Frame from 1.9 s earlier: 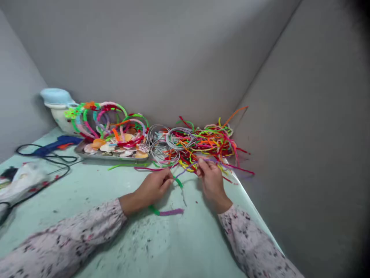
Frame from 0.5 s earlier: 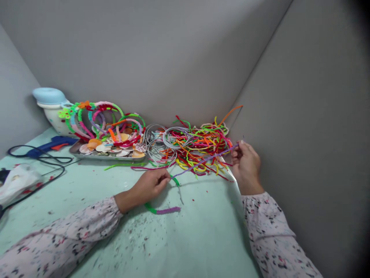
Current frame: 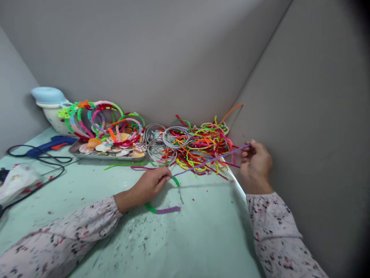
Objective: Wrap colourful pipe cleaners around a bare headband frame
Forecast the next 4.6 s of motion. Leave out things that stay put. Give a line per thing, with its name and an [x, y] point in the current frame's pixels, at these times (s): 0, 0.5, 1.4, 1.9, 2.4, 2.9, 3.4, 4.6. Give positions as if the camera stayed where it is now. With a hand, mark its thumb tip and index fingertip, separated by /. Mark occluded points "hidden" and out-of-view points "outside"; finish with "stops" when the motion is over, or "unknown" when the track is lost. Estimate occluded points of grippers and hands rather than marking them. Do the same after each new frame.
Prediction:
partly wrapped headband: [173, 178] [173, 179] [174, 179] [174, 179] [173, 178] [172, 177] [161, 173] [176, 149]
purple pipe cleaner: [210, 161] [212, 156] [202, 149] [202, 152] [205, 153] [210, 158] [204, 203] [217, 183]
left hand: [169, 178]/[170, 181] [171, 174]/[171, 179] [171, 177]/[174, 179] [172, 179]/[173, 183] [170, 176]/[170, 180] [171, 175]/[169, 179] [160, 161]/[161, 165] [164, 161]/[164, 164]
right hand: [252, 140]/[250, 144] [257, 137]/[252, 141] [184, 167]/[183, 169] [182, 169]/[180, 172] [181, 169]/[180, 173] [181, 171]/[179, 172] [175, 182]/[176, 178] [194, 164]/[196, 164]

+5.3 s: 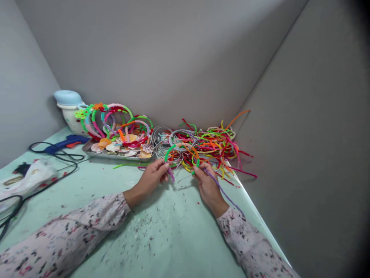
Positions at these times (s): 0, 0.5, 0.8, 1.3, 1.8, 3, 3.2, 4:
partly wrapped headband: [182, 144] [183, 144] [188, 140] [190, 156] [184, 158] [186, 160] [186, 160] [189, 162]
purple pipe cleaner: [221, 188] [222, 188] [226, 190] [223, 189] [211, 199] [208, 202] [208, 202] [215, 207]
left hand: [170, 164]/[172, 168] [171, 165]/[172, 167] [173, 168]/[172, 174] [179, 180]/[178, 175] [176, 172]/[176, 173] [182, 175]/[183, 166] [182, 174]/[183, 166] [181, 174]/[183, 170]
right hand: [196, 168]/[200, 169] [197, 167]/[201, 168] [201, 166]/[205, 167] [198, 167]/[202, 168] [191, 177]/[187, 179] [189, 184]/[184, 187] [189, 184]/[185, 187] [188, 180]/[183, 173]

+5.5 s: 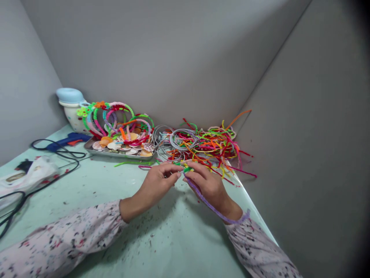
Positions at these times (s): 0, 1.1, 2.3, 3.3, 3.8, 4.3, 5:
purple pipe cleaner: [215, 211] [217, 217] [216, 205] [214, 203] [215, 200] [215, 200] [212, 210]
left hand: [180, 173]/[184, 171] [181, 173]/[185, 171] [179, 175]/[186, 174] [180, 177]/[183, 176] [180, 178]/[184, 178] [181, 178]/[183, 177] [183, 177]/[176, 186]
right hand: [188, 179]/[185, 174] [190, 180]/[183, 177] [189, 179]/[184, 176] [187, 181]/[185, 178] [187, 181]/[186, 178] [187, 182]/[186, 178] [184, 187]/[181, 183]

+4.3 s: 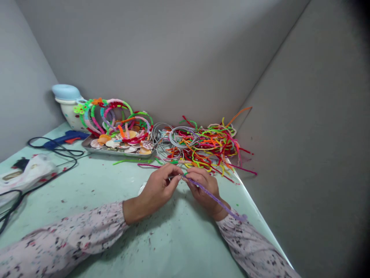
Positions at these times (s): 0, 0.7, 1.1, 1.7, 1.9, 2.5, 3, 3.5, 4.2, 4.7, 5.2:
purple pipe cleaner: [214, 198] [211, 207] [211, 208] [211, 205] [211, 204] [211, 202] [211, 202] [211, 206] [211, 210] [211, 214] [213, 203]
left hand: [180, 177]/[183, 176] [182, 175]/[175, 184] [182, 175]/[177, 183] stops
right hand: [186, 180]/[185, 176] [183, 185]/[181, 181] [184, 186]/[180, 183] [184, 185]/[181, 182] stops

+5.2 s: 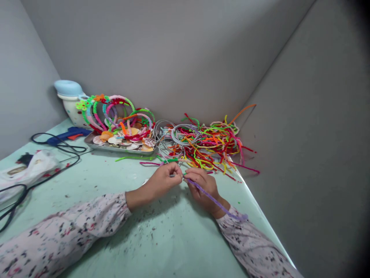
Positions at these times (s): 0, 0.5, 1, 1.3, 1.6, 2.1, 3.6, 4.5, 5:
purple pipe cleaner: [216, 201] [232, 204] [221, 163] [206, 140] [204, 142] [203, 144] [197, 136] [188, 142] [187, 145]

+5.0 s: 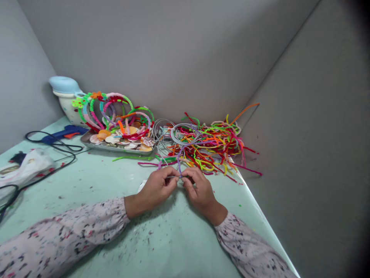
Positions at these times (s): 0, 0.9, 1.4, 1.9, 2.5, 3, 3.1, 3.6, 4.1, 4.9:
partly wrapped headband: [173, 159] [174, 159] [174, 159] [175, 160] [175, 160] [176, 161] [178, 161] [183, 162] [192, 147] [178, 161]
purple pipe cleaner: [186, 145] [189, 151] [189, 152] [190, 153] [191, 154] [189, 158] [189, 157] [196, 156] [193, 166] [183, 166]
left hand: [177, 179]/[179, 179] [178, 180]/[180, 181] [177, 181]/[182, 179] [178, 179]/[181, 181] [177, 181]/[180, 181] [176, 177]/[178, 167] [170, 170]/[173, 161] [166, 164]/[178, 152] [166, 163]/[172, 157] [183, 179]/[183, 182]
right hand: [186, 179]/[181, 176] [184, 181]/[182, 181] [184, 182]/[182, 182] [186, 180]/[183, 178] [183, 182]/[181, 181] [186, 183]/[183, 184] [186, 184]/[184, 184] [196, 181]/[195, 184] [208, 170]/[207, 173] [187, 180]/[184, 175]

